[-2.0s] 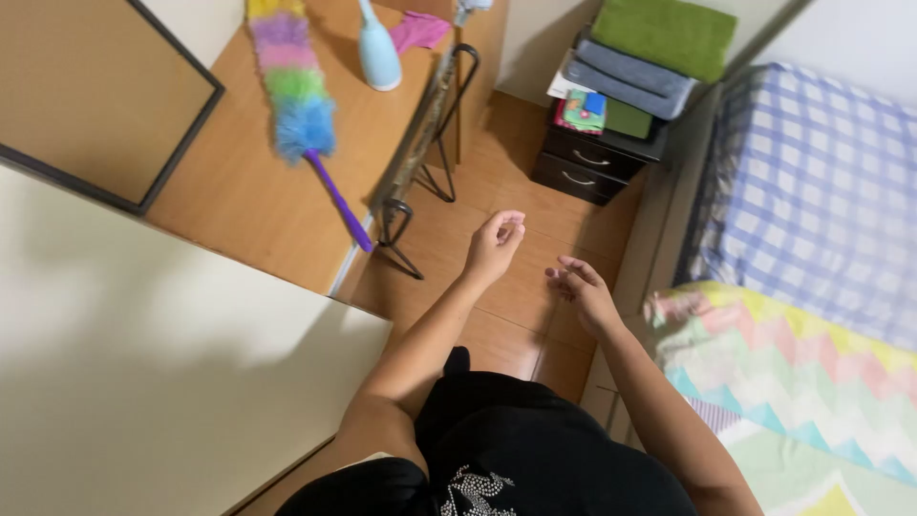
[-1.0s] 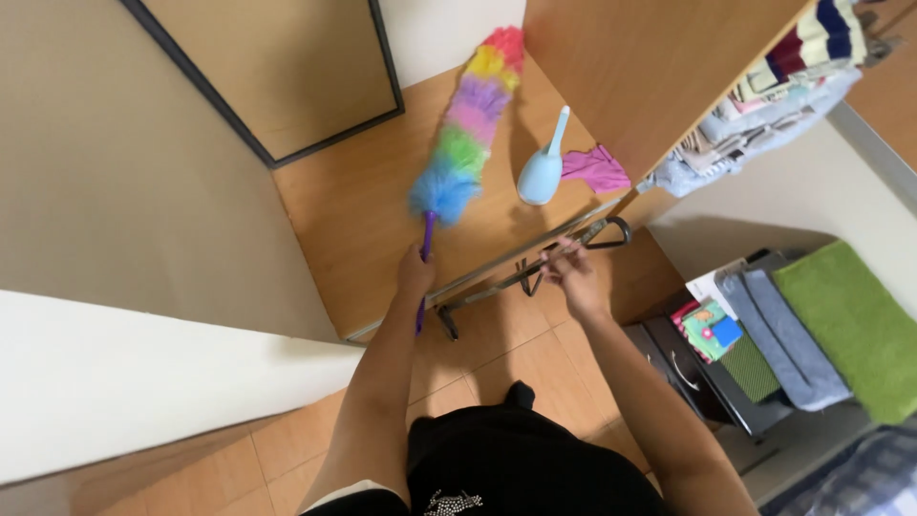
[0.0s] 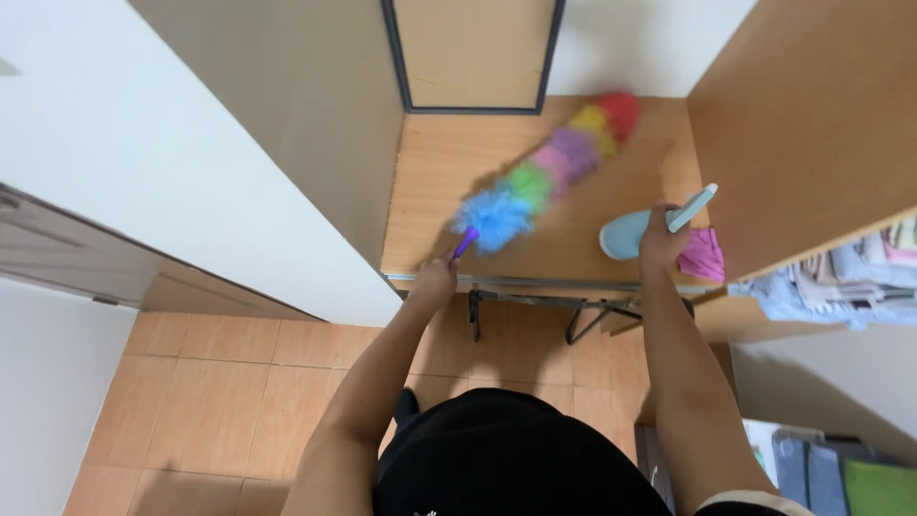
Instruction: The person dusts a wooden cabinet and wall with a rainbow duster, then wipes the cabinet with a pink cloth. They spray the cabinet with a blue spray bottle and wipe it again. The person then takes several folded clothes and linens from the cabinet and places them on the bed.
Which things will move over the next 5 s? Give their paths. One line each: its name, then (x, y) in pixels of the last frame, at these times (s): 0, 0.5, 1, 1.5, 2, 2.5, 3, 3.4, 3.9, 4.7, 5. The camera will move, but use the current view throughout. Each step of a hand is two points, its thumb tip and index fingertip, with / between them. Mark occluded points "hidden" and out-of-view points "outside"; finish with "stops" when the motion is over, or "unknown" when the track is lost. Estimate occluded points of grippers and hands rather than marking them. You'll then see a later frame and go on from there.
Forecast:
rainbow feather duster: (526, 188) (527, 225) (430, 268) (363, 327) (472, 341) (583, 305) (625, 268) (752, 129) outside outside outside
light blue spray bottle: (642, 229) (675, 339) (527, 382) (501, 451) outside (597, 476) (625, 436) (687, 426) (779, 432) (789, 412) (754, 385)
left hand: (456, 259)/(454, 247) (455, 265)/(452, 267) (411, 345)/(417, 346) (393, 403)/(399, 397) (427, 350)/(431, 343) (524, 352)/(541, 347) (557, 345)/(576, 341) (665, 257)/(682, 265) (818, 255)/(837, 255) outside (892, 177)/(898, 165)
right hand: (662, 202)/(664, 205) (709, 325)/(720, 331) (528, 373)/(545, 369) (502, 461)/(524, 446) outside (629, 499)/(625, 487) (670, 455)/(704, 454) (763, 436)/(803, 425) (903, 455)/outside (912, 428)/(892, 415) (862, 390)/(837, 378)

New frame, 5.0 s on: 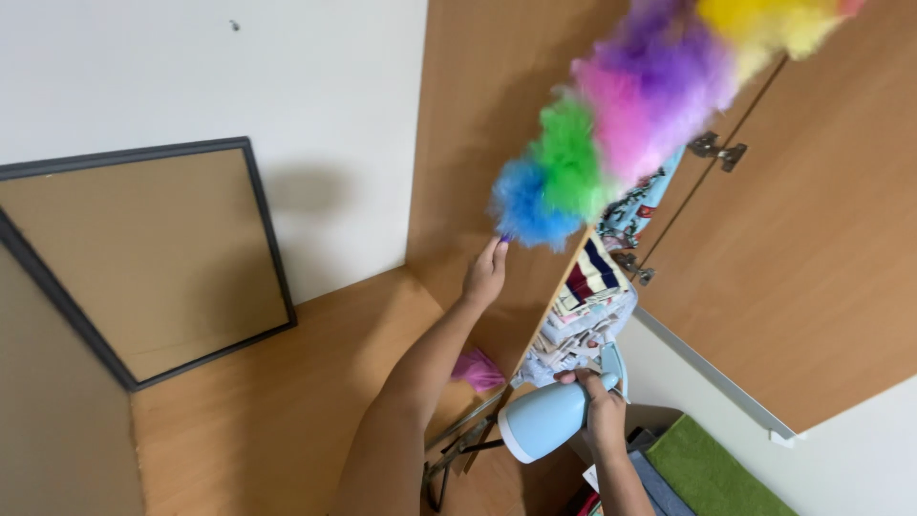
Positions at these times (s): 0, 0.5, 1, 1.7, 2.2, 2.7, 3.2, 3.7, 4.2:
rainbow feather duster: (570, 158) (384, 106) (149, 74) (283, 107) (342, 217) (303, 247) (362, 296) (309, 343) outside
light blue spray bottle: (556, 413) (501, 377) (492, 323) (473, 305) (470, 305) (467, 315) (478, 375) (424, 420) (366, 434)
left hand: (504, 244)/(505, 235) (389, 223)/(400, 220) (273, 178)/(284, 170) (332, 217)/(334, 216) (306, 302)/(298, 303) (302, 354)/(296, 350) (309, 375)/(302, 380) (274, 481)/(276, 478) (124, 494)/(153, 481)
right hand: (585, 376)/(571, 378) (525, 337)/(522, 316) (497, 280)/(490, 274) (472, 264)/(461, 246) (472, 264)/(462, 247) (472, 274)/(464, 250) (485, 328)/(480, 302) (428, 370)/(424, 359) (352, 381)/(335, 351)

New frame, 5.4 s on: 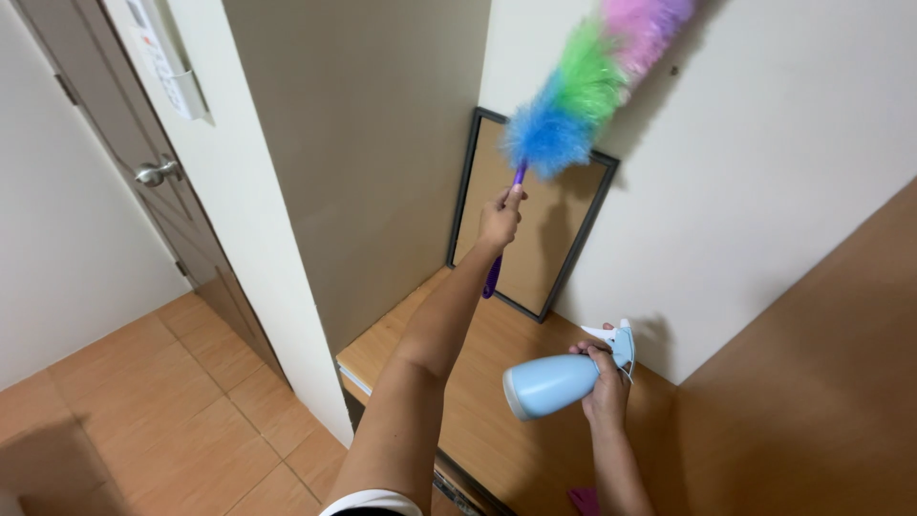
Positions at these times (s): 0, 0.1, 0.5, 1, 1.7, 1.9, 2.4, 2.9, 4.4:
rainbow feather duster: (585, 82) (534, 61) (348, 157) (378, 283) (560, 375) (588, 369) (617, 360) (638, 363) (638, 363)
light blue spray bottle: (565, 380) (561, 377) (521, 377) (513, 404) (638, 486) (654, 499) (660, 507) (680, 504) (774, 494)
pink cloth: (585, 502) (585, 502) (585, 502) (585, 502) (585, 502) (585, 502) (585, 502) (585, 502) (802, 512)
left hand: (520, 185)/(526, 198) (494, 184)/(503, 196) (356, 274)/(368, 275) (317, 390)/(323, 391) (476, 407)/(470, 405) (508, 399)/(503, 392) (538, 364)/(539, 360) (629, 443)/(650, 424) outside
right hand: (594, 347)/(604, 325) (589, 346)/(599, 323) (538, 342)/(548, 315) (532, 374)/(548, 345) (681, 473)/(697, 467) (700, 486)/(732, 481) (704, 496)/(714, 493) (699, 485)/(734, 493) outside

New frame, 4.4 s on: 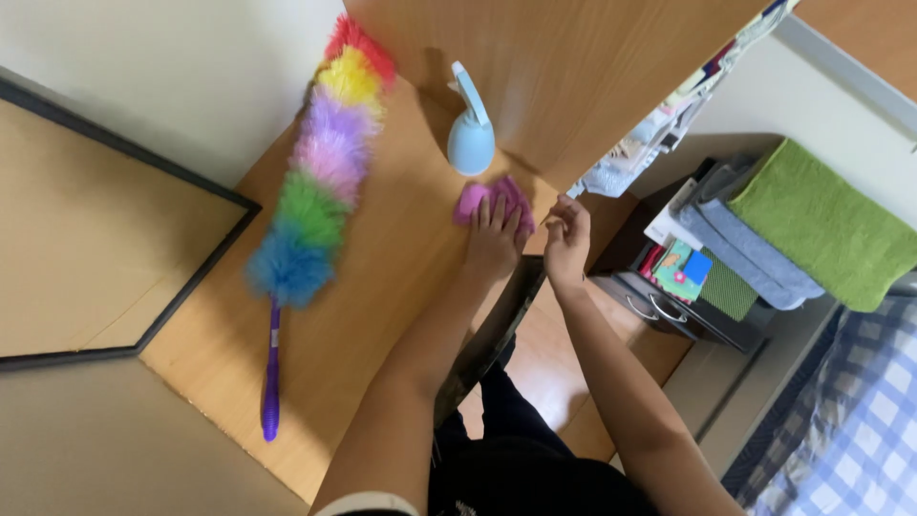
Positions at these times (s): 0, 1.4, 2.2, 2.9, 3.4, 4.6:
pink cloth: (493, 204) (358, 375) (308, 470) outside outside outside
left hand: (526, 233)/(517, 208) (394, 382)/(393, 358) (328, 460)/(324, 445) outside outside outside
right hand: (555, 218)/(561, 198) (421, 423)/(413, 404) (374, 475)/(365, 456) outside outside outside

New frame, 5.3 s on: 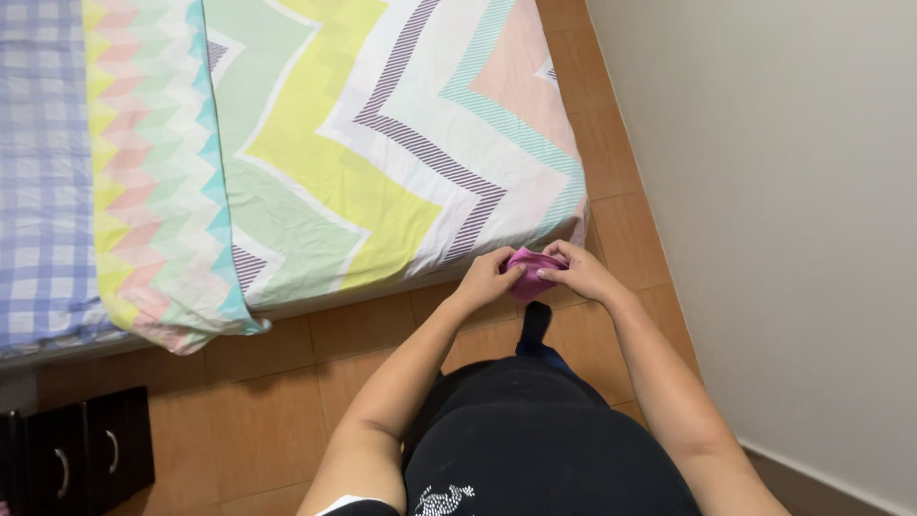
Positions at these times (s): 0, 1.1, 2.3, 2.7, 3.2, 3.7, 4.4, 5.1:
pink cloth: (532, 272) (547, 142) (542, 122) (534, 166) (538, 162) (534, 189) (564, 196) (564, 196)
left hand: (524, 269)/(522, 260) (527, 124)/(524, 120) (537, 126)/(533, 119) (520, 181)/(517, 178) (518, 164)/(513, 161) (494, 204)/(493, 194) (499, 242)/(488, 247) (348, 433)/(335, 427)
right hand: (539, 272)/(540, 260) (566, 114)/(560, 111) (544, 141)/(551, 134) (548, 183)/(555, 182) (541, 175)/(538, 163) (533, 208)/(535, 190) (523, 234)/(508, 203) (397, 373)/(363, 362)

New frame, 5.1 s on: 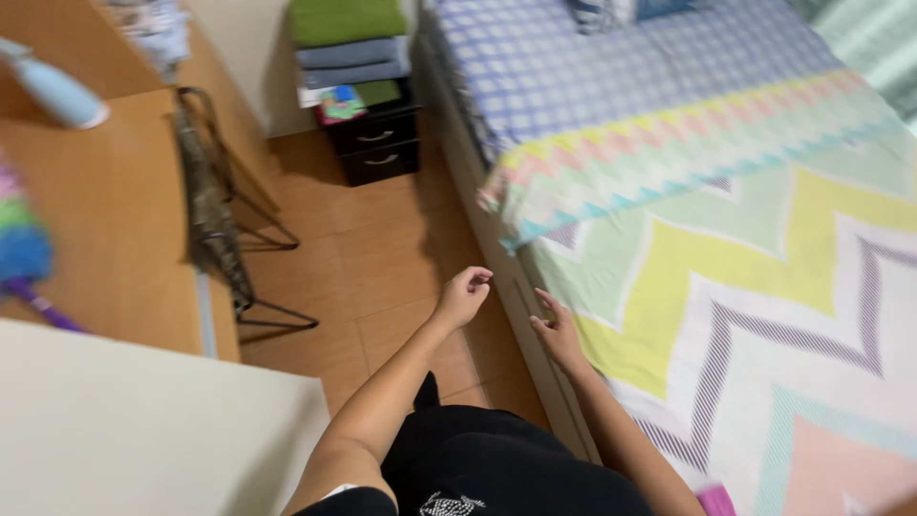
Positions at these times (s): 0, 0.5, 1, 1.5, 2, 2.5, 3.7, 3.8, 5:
light blue spray bottle: (59, 93) (59, 93) (59, 93) (59, 93) (59, 93) (21, 99) (134, 108) (136, 101) (149, 109)
left hand: (486, 283)/(489, 273) (333, 232)/(332, 230) (280, 170)/(277, 169) (239, 119)/(235, 119) (111, 114)/(93, 112) (26, 82)/outside (59, 34)/(33, 27) (72, 38)/(50, 34) (86, 38)/(84, 32)
right hand: (532, 319)/(539, 289) (390, 240)/(386, 214) (325, 168)/(317, 147) (272, 125)/(264, 122) (168, 95)/(152, 89) (121, 90)/(110, 83) (78, 44)/(79, 54) (81, 32)/(81, 41) (76, 26)/(73, 36)

